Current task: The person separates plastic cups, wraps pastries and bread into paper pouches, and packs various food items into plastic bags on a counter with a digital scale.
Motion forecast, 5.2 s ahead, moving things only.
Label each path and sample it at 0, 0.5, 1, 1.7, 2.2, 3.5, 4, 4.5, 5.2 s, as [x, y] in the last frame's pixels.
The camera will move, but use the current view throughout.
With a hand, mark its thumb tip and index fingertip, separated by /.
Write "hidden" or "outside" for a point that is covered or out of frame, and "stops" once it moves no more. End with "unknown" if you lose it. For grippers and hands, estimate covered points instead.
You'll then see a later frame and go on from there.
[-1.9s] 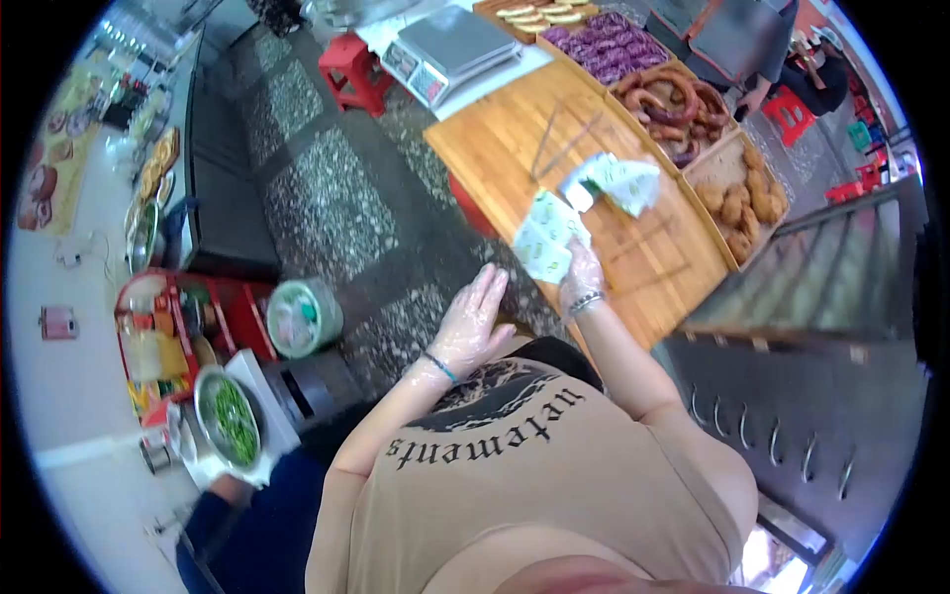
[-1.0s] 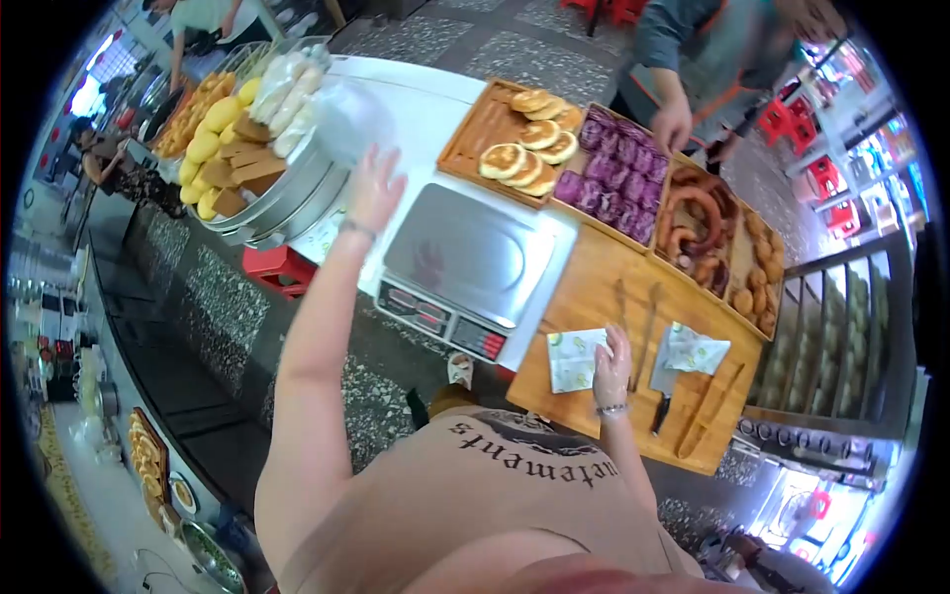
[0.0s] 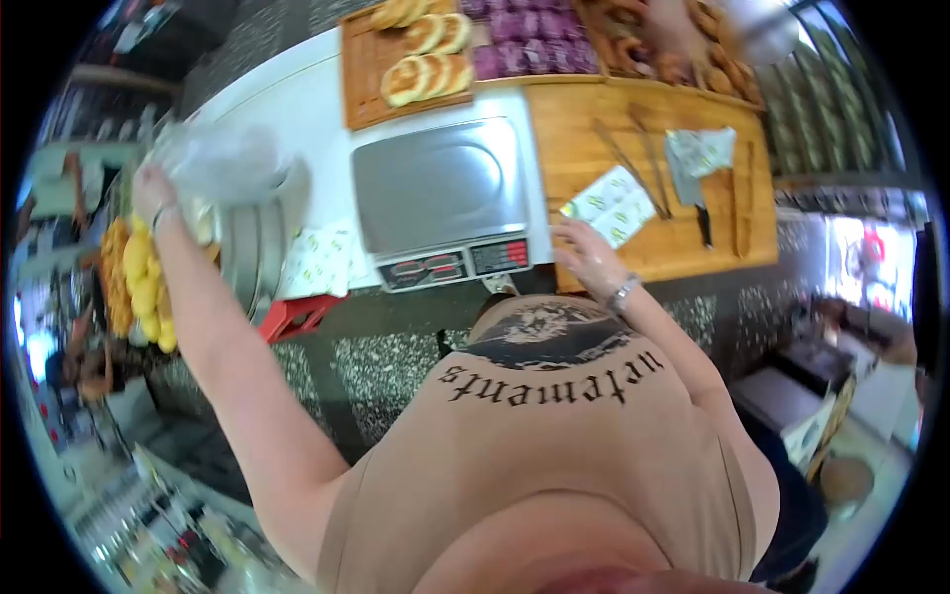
clear plastic bag: [212, 160] [199, 163] [192, 169] [150, 357] [293, 437] [208, 529] [214, 529] [216, 533] [275, 526]
sealed drink cup with yellow-green lid: hidden hidden hidden hidden hidden [210, 541] [212, 542] [205, 558] [285, 578]
left hand: [153, 165]/[151, 169] [131, 175]/[133, 175] [144, 200]/[150, 192] [180, 429]/[172, 408] [315, 480]/[314, 472] [218, 539]/[217, 535] [218, 535]/[219, 531] [218, 530]/[219, 527] [265, 501]/[269, 500]
right hand: [561, 252]/[557, 232] [554, 261]/[552, 240] [486, 220]/[479, 194] [220, 185]/[221, 155] [255, 114]/[239, 101] [203, 531]/[202, 522] [216, 540]/[214, 535] [206, 562]/[205, 561] outside

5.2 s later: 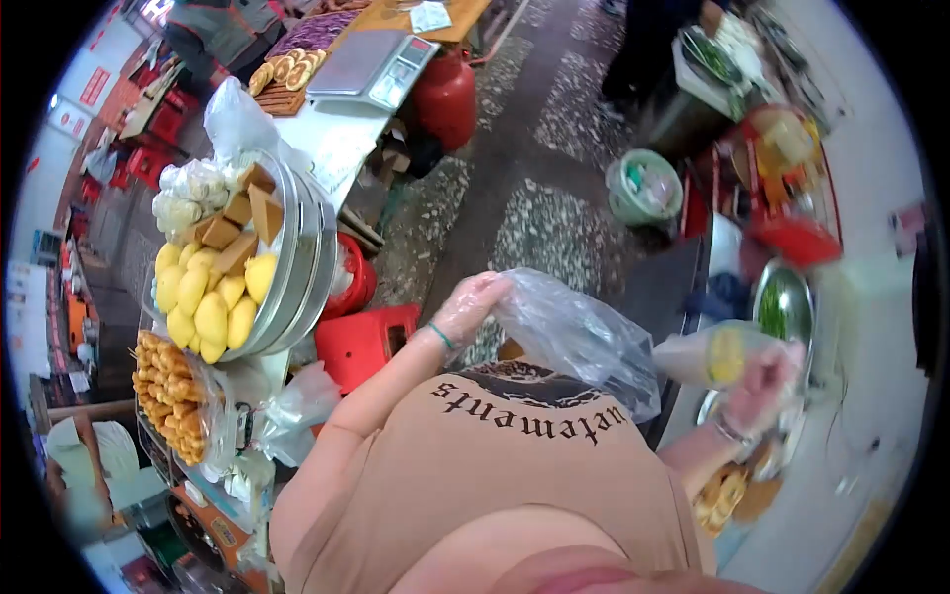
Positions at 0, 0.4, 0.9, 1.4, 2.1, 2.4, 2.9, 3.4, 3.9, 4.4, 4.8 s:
clear plastic bag: [579, 339] [480, 98] outside outside outside outside outside outside outside [440, 19] outside
sealed drink cup with yellow-green lid: [710, 356] [552, 26] outside outside outside stops
left hand: [506, 286]/[513, 294] [412, 72]/[418, 72] outside outside outside outside outside outside [452, 13]/[451, 18] [432, 21]/[431, 30] outside
right hand: [783, 354]/[774, 367] [580, 12]/[585, 15] outside outside outside outside outside outside outside [420, 14]/[424, 19] outside

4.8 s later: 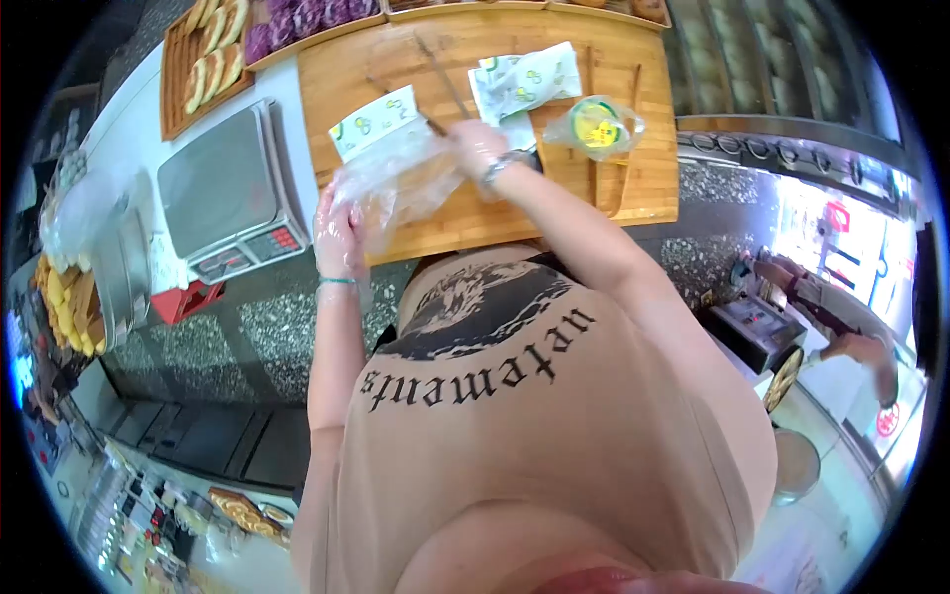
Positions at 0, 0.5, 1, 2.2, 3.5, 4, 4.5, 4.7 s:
white paper pouch with green print: [380, 131] [380, 131] [375, 138] [374, 200] [380, 174] [388, 168] stops
white paper pouch with green print: [528, 82] [528, 82] [528, 82] [528, 82] [528, 82] [532, 78] [500, 84] [416, 182]
clear plastic bag: [398, 178] [415, 199] [385, 221] [331, 141] [365, 183] [385, 175] [373, 180] [373, 179]
left hand: [349, 201]/[350, 175] [337, 215]/[329, 188] [366, 254]/[375, 237] [342, 195]/[351, 192] [347, 225]/[355, 221] [381, 239]/[384, 238] [352, 222]/[346, 213] [358, 218]/[363, 206]
right hand: [445, 146]/[453, 139] [484, 165]/[473, 167] [394, 149]/[413, 138] [377, 174]/[369, 176] [395, 164]/[401, 133] [525, 63]/[568, 83] [507, 81]/[512, 82] [426, 169]/[437, 166]

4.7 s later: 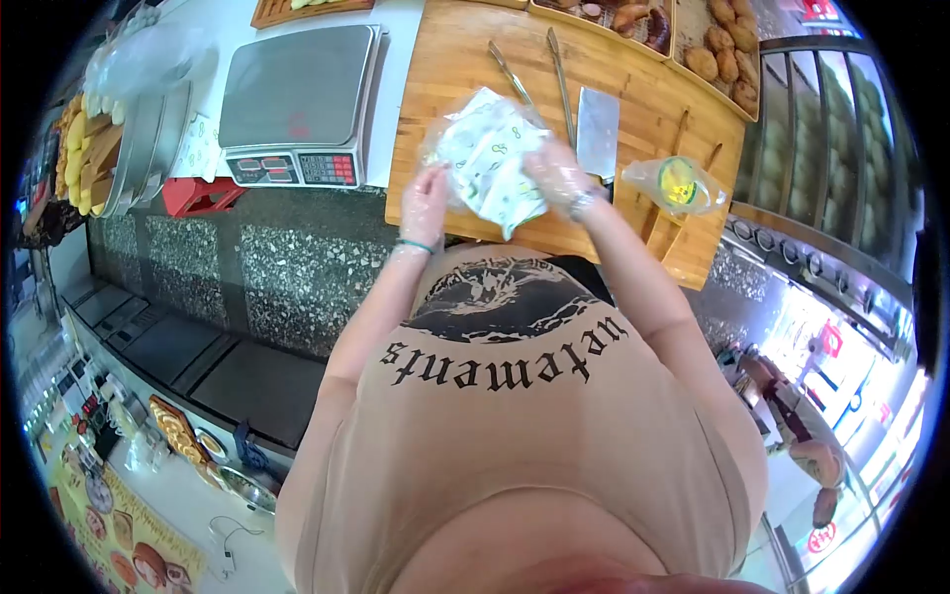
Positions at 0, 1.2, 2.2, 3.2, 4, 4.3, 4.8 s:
white paper pouch with green print: [499, 166] [487, 102] [487, 102] [474, 112] [447, 61] [458, 61] [474, 74]
clear plastic bag: [472, 146] [469, 125] [442, 125] [451, 120] [426, 75] [437, 72] [446, 86]
sealed drink cup with yellow-green lid: [672, 183] [659, 177] [439, 136] [417, 101] [388, 88] [398, 86] [396, 85]
left hand: [443, 176]/[450, 167] [450, 172]/[445, 169] [414, 167]/[419, 166] [370, 126]/[376, 121] [332, 93]/[340, 93] [360, 92]/[359, 95] [374, 112]/[371, 114]
right hand: [527, 159]/[534, 160] [652, 194]/[682, 145] [420, 153]/[453, 108] [509, 98]/[505, 105] outside/[453, 3] [457, 6]/[465, 9] [554, 74]/[569, 50]

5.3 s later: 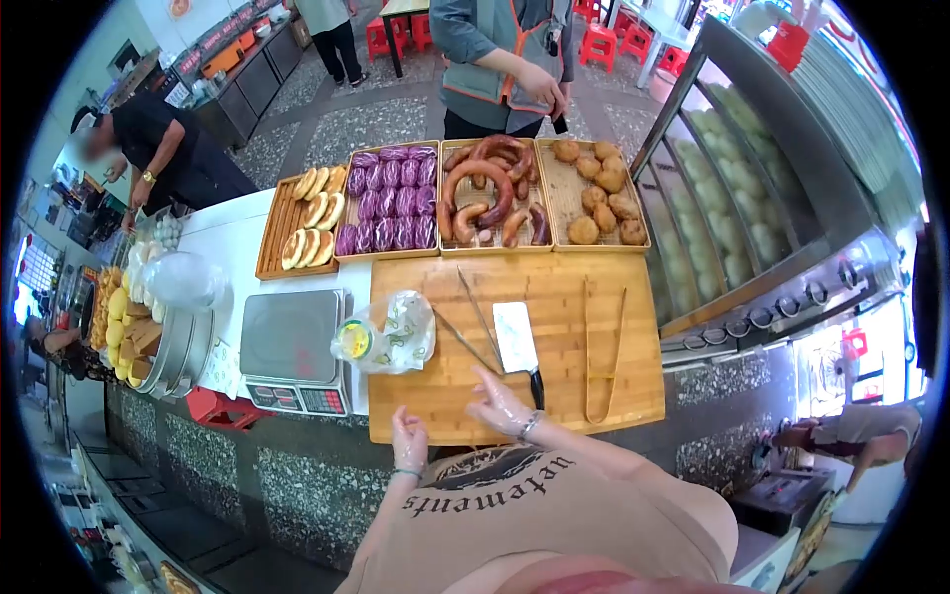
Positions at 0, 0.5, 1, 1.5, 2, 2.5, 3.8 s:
white paper pouch with green print: [221, 370] [221, 370] [221, 370] [218, 365] [195, 342] [291, 391] [567, 388]
left hand: [418, 425]/[403, 407] [279, 385]/[265, 372] [249, 380]/[249, 365] [229, 369]/[232, 363] [196, 353]/[198, 345] [312, 367]/[324, 355] [561, 368]/[558, 371]
right hand: [471, 409]/[480, 369] [407, 384]/[409, 352] [277, 394]/[274, 375] [261, 396]/[258, 380] [268, 384]/[261, 368] [309, 400]/[303, 385] [600, 336]/[587, 337]

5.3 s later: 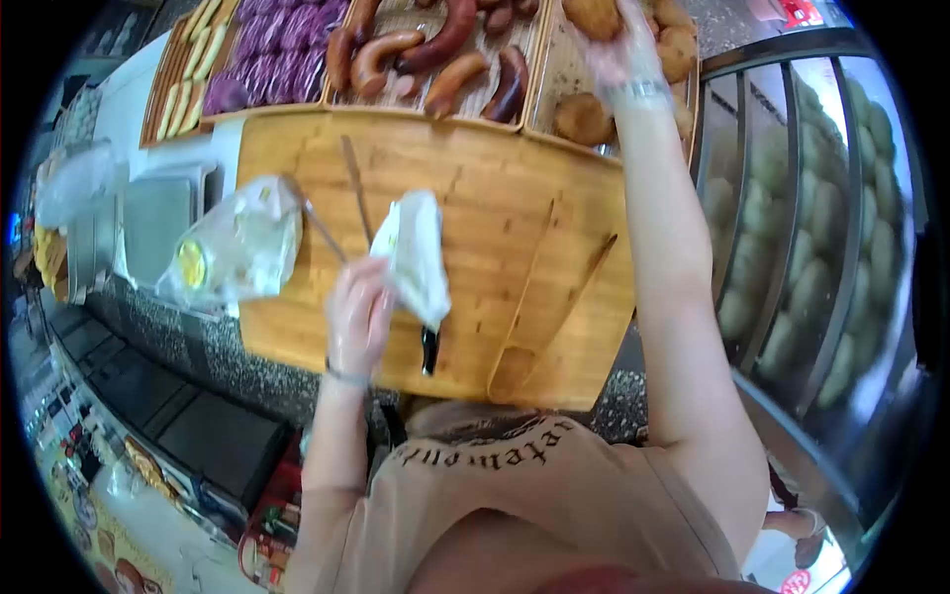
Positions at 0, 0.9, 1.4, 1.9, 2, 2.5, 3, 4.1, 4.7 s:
white paper pouch with green print: [416, 255] [364, 448] [367, 487] [368, 484] [362, 495] [368, 500] [404, 489] [287, 412] [110, 358]
round golden fried pastry: [592, 15] [451, 396] [446, 418] [451, 482] [461, 448] hidden hidden hidden hidden
left hand: [389, 294]/[389, 284] [393, 412]/[400, 406] [388, 423]/[391, 418] [381, 425]/[395, 420] [382, 437]/[402, 429] [418, 457]/[423, 458] [381, 404]/[396, 399] [160, 357]/[153, 343] [134, 265]/[130, 270]
right hand: outside [433, 409]/[454, 366] [434, 431]/[444, 387] [453, 487]/[421, 449] [471, 454]/[439, 423] [414, 450]/[406, 418] [447, 465]/[438, 427] [330, 408]/[327, 404] [129, 374]/[130, 368]

